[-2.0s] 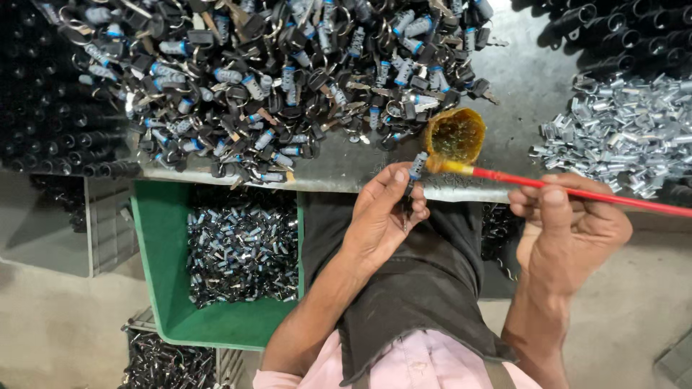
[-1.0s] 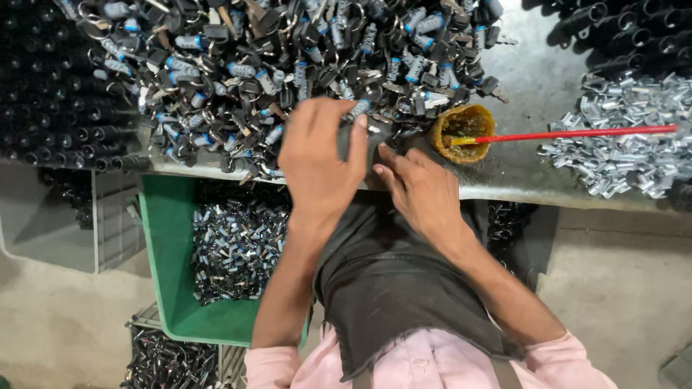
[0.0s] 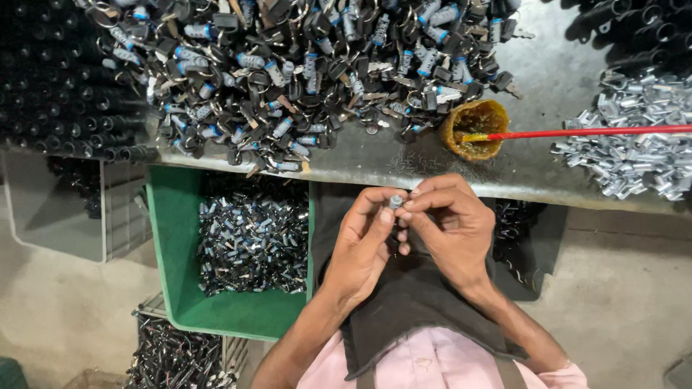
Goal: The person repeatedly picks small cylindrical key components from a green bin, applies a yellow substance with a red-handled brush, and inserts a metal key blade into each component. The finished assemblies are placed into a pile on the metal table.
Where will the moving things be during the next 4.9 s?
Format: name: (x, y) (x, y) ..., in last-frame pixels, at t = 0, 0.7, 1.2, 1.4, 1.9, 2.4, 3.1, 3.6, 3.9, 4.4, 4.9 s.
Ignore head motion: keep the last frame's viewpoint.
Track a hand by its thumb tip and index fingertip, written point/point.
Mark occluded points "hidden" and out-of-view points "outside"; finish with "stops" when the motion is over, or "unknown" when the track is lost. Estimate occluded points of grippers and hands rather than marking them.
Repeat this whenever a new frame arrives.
red-handled brush: (576, 133) (581, 142) (585, 180) (604, 177) (582, 141) (582, 141) (582, 141) (582, 141) (582, 141) (582, 141) (595, 163)
grey-blue lock cylinder with key: (396, 203) (417, 168) (435, 161) hidden hidden hidden hidden hidden hidden hidden hidden
grey-blue lock cylinder with key: hidden hidden hidden hidden hidden (323, 186) (387, 130) (354, 184) (384, 205) (401, 228) (434, 151)
left hand: (387, 212)/(396, 200) (404, 182)/(409, 174) (418, 167)/(430, 162) (377, 217)/(375, 202) (386, 118)/(389, 106) (321, 183)/(332, 178) (373, 136)/(377, 125) (358, 192)/(364, 165) (379, 213)/(388, 199) (391, 227)/(408, 214) (416, 157)/(426, 155)
right hand: (406, 212)/(412, 206) (560, 152)/(572, 139) (574, 174)/(576, 173) (574, 171)/(576, 163) (409, 184)/(413, 157) (387, 185)/(397, 153) (370, 195)/(380, 163) (392, 209)/(399, 202) (393, 217)/(400, 209) (417, 234)/(451, 205) (595, 155)/(587, 156)

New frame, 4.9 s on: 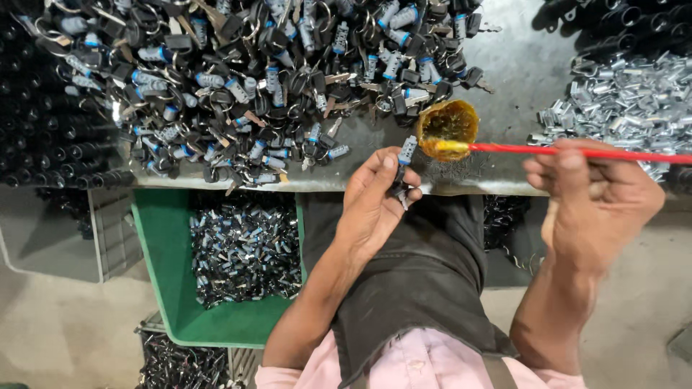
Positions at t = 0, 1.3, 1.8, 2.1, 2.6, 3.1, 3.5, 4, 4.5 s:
red-handled brush: (562, 152) (543, 135) (543, 135) (543, 135) (545, 135) (563, 156) (543, 152) stops
grey-blue lock cylinder with key: (337, 152) (308, 192) (373, 200) (382, 204) (409, 167) (405, 170) hidden hidden hidden
grey-blue lock cylinder with key: hidden hidden hidden hidden hidden hidden hidden (264, 202) (352, 202)
left hand: (389, 159)/(400, 156) (304, 190)/(320, 190) (365, 212)/(370, 194) (370, 214)/(379, 202) (394, 181)/(403, 174) (385, 185)/(400, 176) (323, 155)/(304, 148) (266, 199)/(265, 192) (351, 212)/(356, 196)
right hand: (564, 144)/(558, 145) (371, 198)/(362, 187) (384, 213)/(389, 204) (393, 215)/(402, 206) (533, 141)/(541, 134) (543, 157)/(539, 155) (399, 194)/(399, 165) (351, 200)/(361, 158) (368, 215)/(374, 206)

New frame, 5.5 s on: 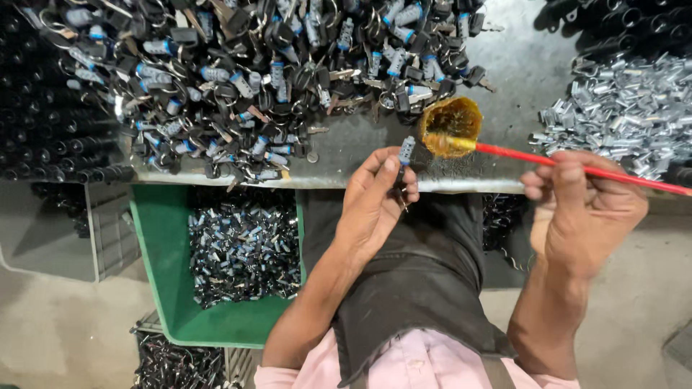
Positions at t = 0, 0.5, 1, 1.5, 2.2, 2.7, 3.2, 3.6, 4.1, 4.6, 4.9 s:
red-handled brush: (562, 165) (533, 157) (533, 157) (533, 157) (533, 157) (542, 155) (573, 170) (528, 166) stops
grey-blue lock cylinder with key: (407, 151) (332, 273) hidden hidden hidden hidden hidden hidden hidden hidden hidden
grey-blue lock cylinder with key: hidden hidden hidden (278, 80) (378, 200) (404, 185) (418, 156) hidden hidden hidden hidden
grey-blue lock cylinder with key: hidden hidden hidden hidden hidden hidden hidden hidden (324, 136) (348, 201) (366, 201)
left hand: (390, 163)/(401, 158) (332, 255)/(336, 241) (317, 113)/(325, 96) (272, 79)/(269, 64) (371, 213)/(379, 201) (388, 197)/(392, 187) (399, 165)/(413, 160) (286, 229)/(273, 224) (323, 146)/(306, 140) (342, 210)/(347, 195) (358, 212)/(365, 200)
right hand: (560, 153)/(551, 156) (471, 212)/(470, 194) (346, 141)/(347, 112) (335, 194)/(326, 173) (389, 211)/(395, 203) (523, 160)/(546, 141) (566, 165)/(564, 163) (392, 220)/(385, 193) (347, 196)/(351, 160) (368, 213)/(373, 204) (375, 213)/(380, 206)

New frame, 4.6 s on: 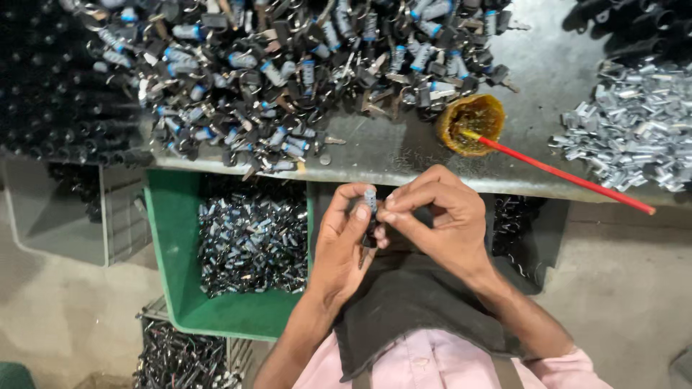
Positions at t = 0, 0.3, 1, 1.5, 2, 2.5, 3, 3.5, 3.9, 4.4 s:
red-handled brush: (557, 171) (557, 171) (557, 171) (590, 165) (601, 185) (582, 171) stops
grey-blue lock cylinder with key: (370, 200) (389, 202) (408, 225) (426, 177) (444, 166) hidden hidden hidden hidden hidden
grey-blue lock cylinder with key: hidden hidden hidden hidden hidden hidden (315, 139) (395, 208) (409, 209) (416, 196)
left hand: (363, 209)/(368, 194) (380, 212)/(387, 200) (393, 224)/(408, 213) (412, 188)/(419, 178) (420, 174)/(433, 168) (273, 225)/(265, 223) (316, 149)/(306, 134) (382, 209)/(402, 199) (402, 220)/(413, 204) (405, 207)/(410, 193)
right hand: (390, 214)/(396, 205) (398, 214)/(404, 208) (427, 237)/(451, 207) (578, 163)/(584, 155) (600, 178)/(595, 175) (412, 207)/(410, 183) (392, 195)/(390, 170) (416, 216)/(423, 209) (419, 220)/(426, 213) (538, 170)/(568, 146)

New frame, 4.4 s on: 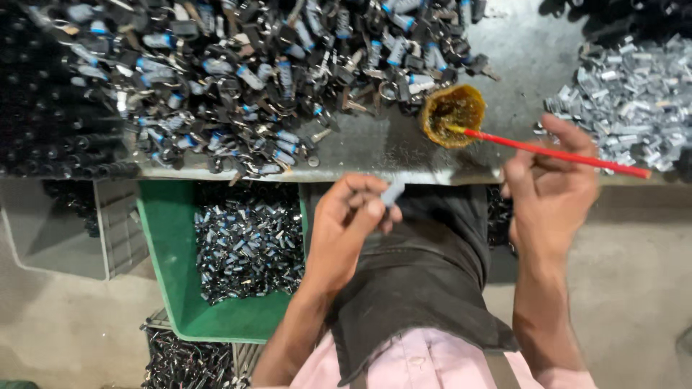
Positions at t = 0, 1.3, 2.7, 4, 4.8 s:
grey-blue lock cylinder with key: hidden hidden (329, 184) (394, 215) (353, 213)
left hand: (381, 205)/(387, 190) (289, 250)/(288, 240) (315, 182)/(338, 178) (385, 224)/(391, 210) (347, 224)/(364, 206)
right hand: (509, 158)/(536, 132) (409, 215)/(406, 193) (399, 212)/(403, 204) (486, 195)/(520, 155) (500, 186)/(500, 173)

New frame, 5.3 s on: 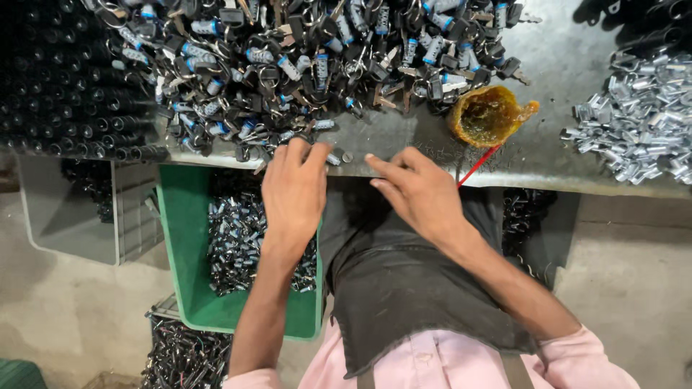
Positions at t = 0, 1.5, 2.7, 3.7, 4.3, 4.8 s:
red-handled brush: (489, 153) (489, 153) (624, 159) (605, 31) stops
grey-blue lock cylinder with key: (331, 159) (337, 188) (381, 198) (354, 178) (412, 193) (407, 190)
left hand: (322, 169)/(325, 151) (347, 195)/(352, 180) (393, 208)/(405, 194) (358, 188)/(363, 169) (407, 201)/(413, 189) (404, 200)/(410, 184)
right hand: (375, 187)/(368, 160) outside (609, 156)/(617, 147) (396, 182)/(397, 149) (426, 199)/(432, 192) (574, 98)/(612, 54)

